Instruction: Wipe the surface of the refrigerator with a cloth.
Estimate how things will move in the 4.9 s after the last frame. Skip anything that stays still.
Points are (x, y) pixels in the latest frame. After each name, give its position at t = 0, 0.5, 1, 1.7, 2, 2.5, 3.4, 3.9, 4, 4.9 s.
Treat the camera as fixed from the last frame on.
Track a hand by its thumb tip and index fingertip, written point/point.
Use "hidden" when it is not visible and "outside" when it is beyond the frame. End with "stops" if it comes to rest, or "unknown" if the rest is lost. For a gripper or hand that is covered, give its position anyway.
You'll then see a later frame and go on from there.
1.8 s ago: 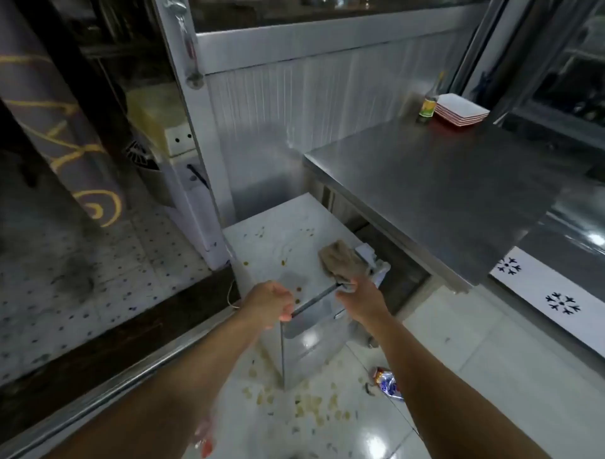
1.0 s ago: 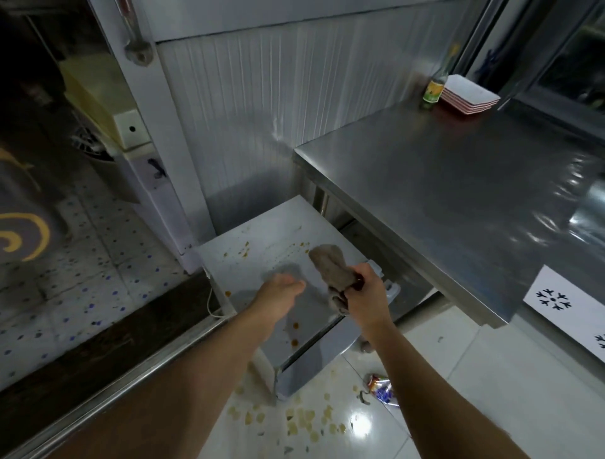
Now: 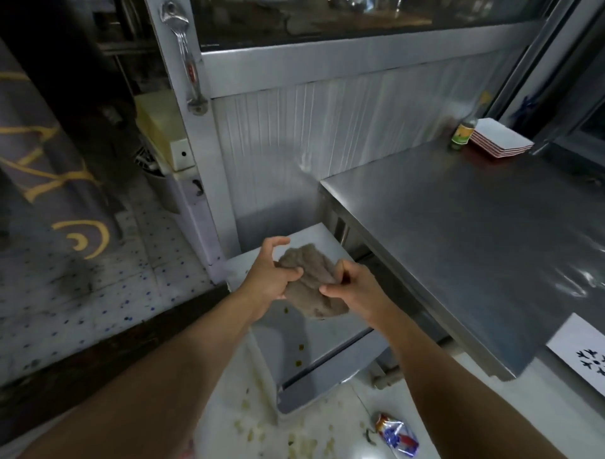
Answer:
gray-brown cloth: (310, 280) (353, 264) (332, 261) (324, 261) (309, 240) (323, 257) (312, 245) (263, 267) (272, 263) (243, 273)
left hand: (303, 266)/(294, 244) (330, 280)/(323, 271) (317, 270)/(303, 251) (283, 244)/(277, 231) (281, 248)/(278, 234) (289, 247)/(277, 233) (255, 253)/(250, 238) (227, 272)/(221, 258) (228, 275)/(222, 258) (218, 290)/(215, 278)
right hand: (319, 292)/(337, 285) (367, 249)/(363, 230) (353, 249)/(342, 234) (310, 259)/(319, 238) (299, 234)/(303, 220) (313, 253)/(321, 236) (303, 239)/(309, 222) (248, 269)/(248, 248) (262, 263)/(261, 243) (228, 286)/(222, 263)

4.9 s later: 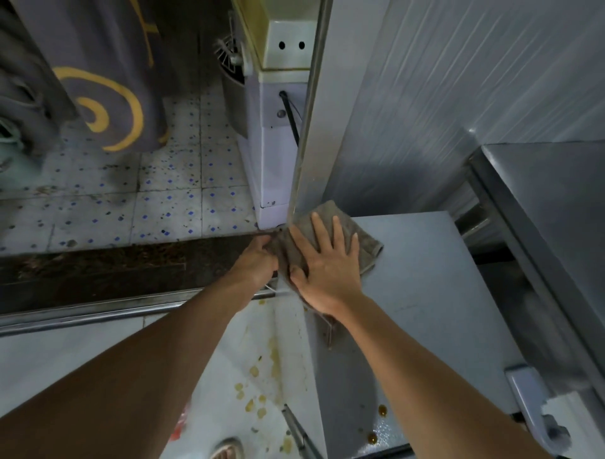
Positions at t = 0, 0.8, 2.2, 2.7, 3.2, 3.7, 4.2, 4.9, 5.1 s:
gray-brown cloth: (321, 251) (345, 330) (466, 327) (472, 338) (435, 335) (385, 368) (348, 379) (354, 428) (363, 432)
left hand: (276, 260)/(274, 239) (297, 274)/(295, 257) (325, 311)/(304, 272) (320, 341)/(303, 298) (325, 342)/(307, 301) (318, 385)/(300, 332) (281, 393)/(291, 366) (279, 417)/(285, 390) (317, 413)/(312, 369)
right hand: (292, 260)/(293, 223) (302, 351)/(304, 293) (454, 316)/(477, 282) (449, 326)/(479, 298) (413, 328)/(432, 291) (362, 368)/(376, 320) (312, 380)/(339, 326) (310, 443)/(333, 375) (330, 453)/(340, 390)

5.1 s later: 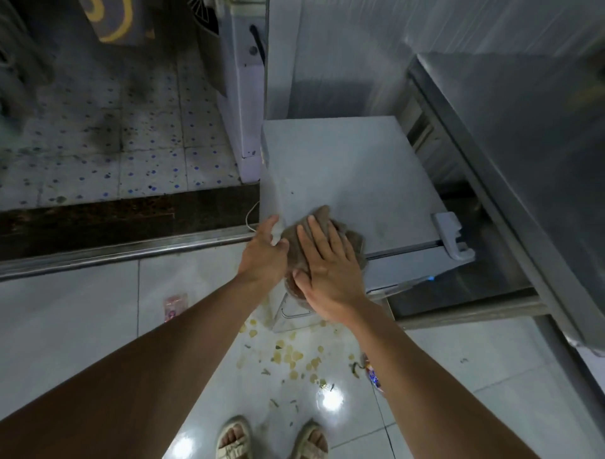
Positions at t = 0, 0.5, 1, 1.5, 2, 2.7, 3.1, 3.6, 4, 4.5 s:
gray-brown cloth: (320, 250) (401, 230) (406, 239) (327, 273) (362, 273) (441, 239) (434, 212) (435, 215) (434, 217) (433, 224)
left hand: (284, 237)/(280, 214) (289, 247)/(295, 213) (290, 255)/(292, 216) (270, 277)/(277, 257) (294, 268)/(296, 248) (382, 255)/(383, 224) (390, 253)/(386, 224) (405, 255)/(385, 221) (401, 257)/(383, 222) (393, 263)/(376, 229)
right hand: (295, 265)/(301, 224) (398, 236)/(404, 203) (402, 252)/(404, 217) (309, 296)/(308, 258) (353, 297)/(351, 258) (423, 253)/(447, 218) (423, 211)/(439, 187) (422, 225)/(442, 193) (418, 231)/(442, 195) (417, 235)/(442, 203)

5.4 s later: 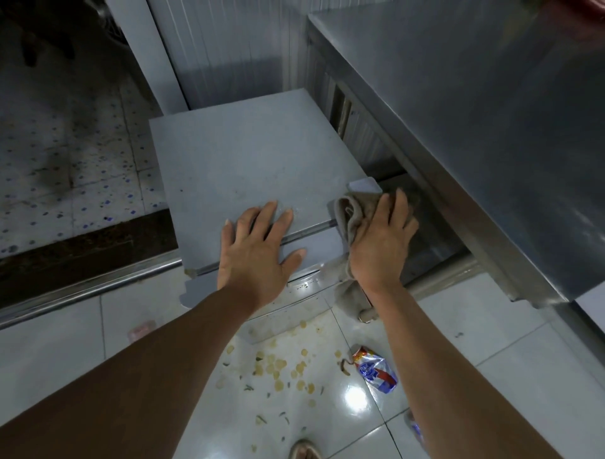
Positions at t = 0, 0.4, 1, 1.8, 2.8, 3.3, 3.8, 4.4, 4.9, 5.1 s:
gray-brown cloth: (367, 218) (368, 224) (368, 233) (359, 268) (304, 286) (270, 288) (242, 300) (207, 284) (235, 312) (235, 311)
left hand: (300, 246)/(287, 207) (301, 246)/(288, 208) (299, 248)/(286, 232) (274, 278)/(281, 262) (232, 293)/(236, 270) (194, 309)/(203, 285) (175, 315)/(186, 302) (144, 325)/(142, 322) (191, 329)/(189, 316) (182, 328)/(185, 319)
right hand: (346, 229)/(385, 197) (361, 227)/(391, 209) (361, 236)/(385, 208) (347, 268)/(374, 245) (278, 288)/(294, 280) (244, 289)/(256, 275) (217, 304)/(216, 290) (185, 296)/(171, 278) (222, 323)/(207, 316) (212, 319)/(199, 312)

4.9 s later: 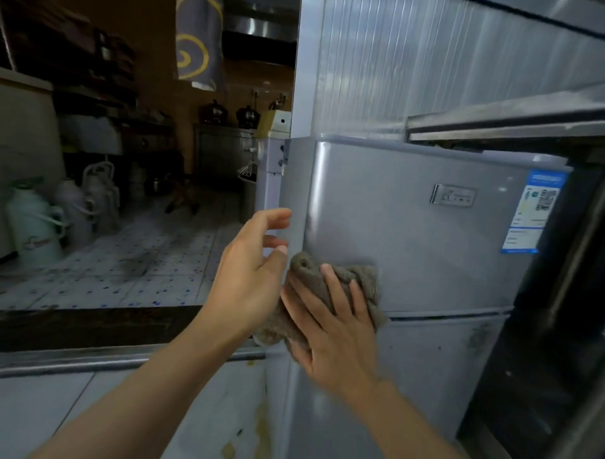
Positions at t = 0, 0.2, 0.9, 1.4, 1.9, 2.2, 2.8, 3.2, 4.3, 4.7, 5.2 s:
gray-brown cloth: (321, 298) (350, 226) (404, 206) (465, 288) (478, 345) (480, 321) (411, 315) (359, 378) (309, 433) (355, 382) (370, 428)
left hand: (281, 239)/(293, 204) (287, 200)/(300, 178) (335, 230)/(317, 208) (332, 273)/(311, 258) (313, 307)/(310, 285) (309, 314)/(305, 298) (306, 314)/(303, 295) (301, 354)/(303, 332) (247, 397)/(256, 385) (271, 398)/(281, 385) (309, 398)/(290, 389)
right hand: (292, 326)/(285, 280) (306, 251)/(311, 194) (364, 225)/(378, 168) (430, 289)/(460, 250) (466, 336)/(502, 331) (460, 300)/(501, 289) (364, 326)/(390, 285) (328, 402)/(325, 365) outside/(281, 447) (333, 401)/(316, 380) (362, 438)/(338, 429)

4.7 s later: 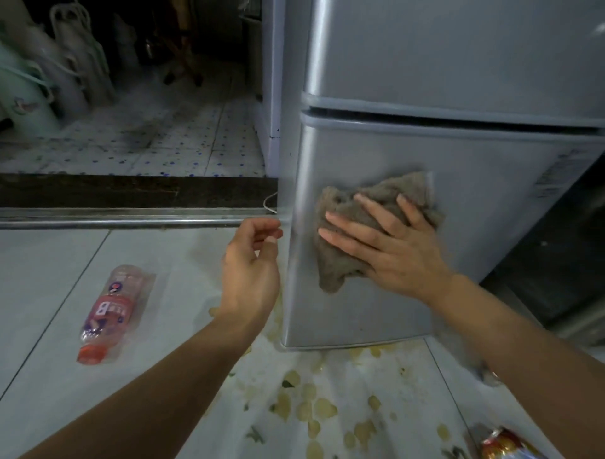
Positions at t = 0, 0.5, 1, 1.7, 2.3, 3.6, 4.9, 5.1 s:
gray-brown cloth: (373, 222) (382, 276) (425, 269) (513, 224) (451, 306) (403, 314) (397, 333) (405, 334)
left hand: (270, 235)/(282, 221) (316, 238)/(293, 228) (312, 238)/(293, 229) (316, 239)/(296, 229) (316, 239)/(299, 230) (303, 293)/(292, 289) (310, 293)/(296, 287) (302, 303)/(295, 288)
right hand: (344, 245)/(325, 217) (372, 285)/(347, 274) (390, 284)/(407, 249) (490, 208)/(537, 196) (457, 299)/(458, 303) (414, 308)/(424, 324) (393, 342)/(406, 325) (414, 332)/(417, 319)

